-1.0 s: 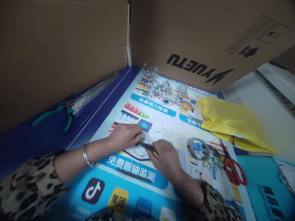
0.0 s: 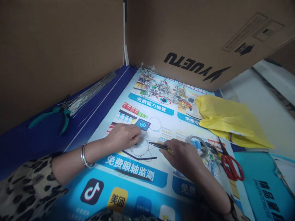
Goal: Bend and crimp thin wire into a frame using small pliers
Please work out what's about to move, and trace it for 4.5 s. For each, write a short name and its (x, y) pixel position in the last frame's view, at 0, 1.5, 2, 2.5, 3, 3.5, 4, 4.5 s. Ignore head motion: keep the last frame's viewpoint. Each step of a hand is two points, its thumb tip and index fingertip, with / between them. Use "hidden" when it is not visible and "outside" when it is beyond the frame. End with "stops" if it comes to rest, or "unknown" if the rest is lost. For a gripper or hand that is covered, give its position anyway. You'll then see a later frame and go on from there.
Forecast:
small yellow-handled pliers: (162, 146) (156, 144) (156, 144) (155, 144) (158, 145) (152, 142) stops
left hand: (137, 133)/(136, 137) (141, 136)/(141, 138) (141, 135)/(141, 137) (142, 135)/(144, 136) (141, 134)/(143, 138) (141, 135)/(142, 138) (141, 134)/(142, 137) (140, 134)/(144, 136)
right hand: (162, 149)/(166, 149) (155, 148)/(161, 147) (156, 148)/(161, 147) (155, 148)/(160, 147) (157, 148)/(161, 146) (152, 146)/(156, 144) (152, 145)/(156, 144) (152, 144)/(154, 142)

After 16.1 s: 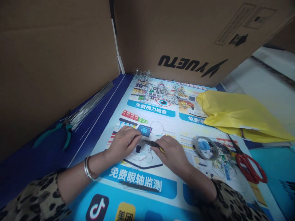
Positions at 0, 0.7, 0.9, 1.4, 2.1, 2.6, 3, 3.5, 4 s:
thin wire frame: (141, 152) (141, 152) (140, 152) (140, 152) (139, 150) (137, 149) (136, 148) (135, 145) (133, 145)
left hand: (140, 137)/(141, 139) (141, 137)/(142, 141) (141, 138)/(143, 141) (141, 138)/(143, 141) (141, 135)/(141, 138) (139, 133)/(140, 135) (138, 131)/(139, 134) (134, 128)/(136, 128) (126, 135)/(127, 137)
right hand: (153, 147)/(156, 147) (152, 149)/(156, 148) (153, 149)/(156, 148) (153, 149)/(157, 148) (155, 147)/(155, 141) (154, 148)/(154, 139) (154, 147)/(154, 140) stops

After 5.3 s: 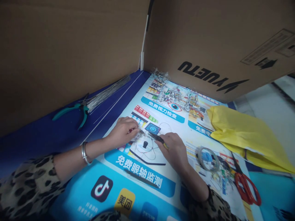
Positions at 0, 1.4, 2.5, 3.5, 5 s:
small yellow-handled pliers: (159, 139) (159, 175) (151, 183) (162, 175) (168, 134)
thin wire frame: (141, 139) (137, 138) (137, 135) (144, 152) (159, 136)
left hand: (138, 130)/(135, 134) (133, 121)/(133, 121) (131, 120)/(131, 120) (145, 164)/(146, 164) (157, 132)/(158, 132)
right hand: (157, 141)/(159, 138) (156, 182)/(158, 173) (155, 188)/(149, 180) (161, 181)/(158, 174) (168, 138)/(165, 137)

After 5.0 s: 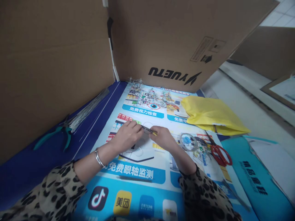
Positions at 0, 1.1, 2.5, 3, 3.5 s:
small yellow-handled pliers: (150, 131) (153, 125) (157, 124) stops
right hand: (151, 135)/(149, 134) (150, 130)/(149, 130) stops

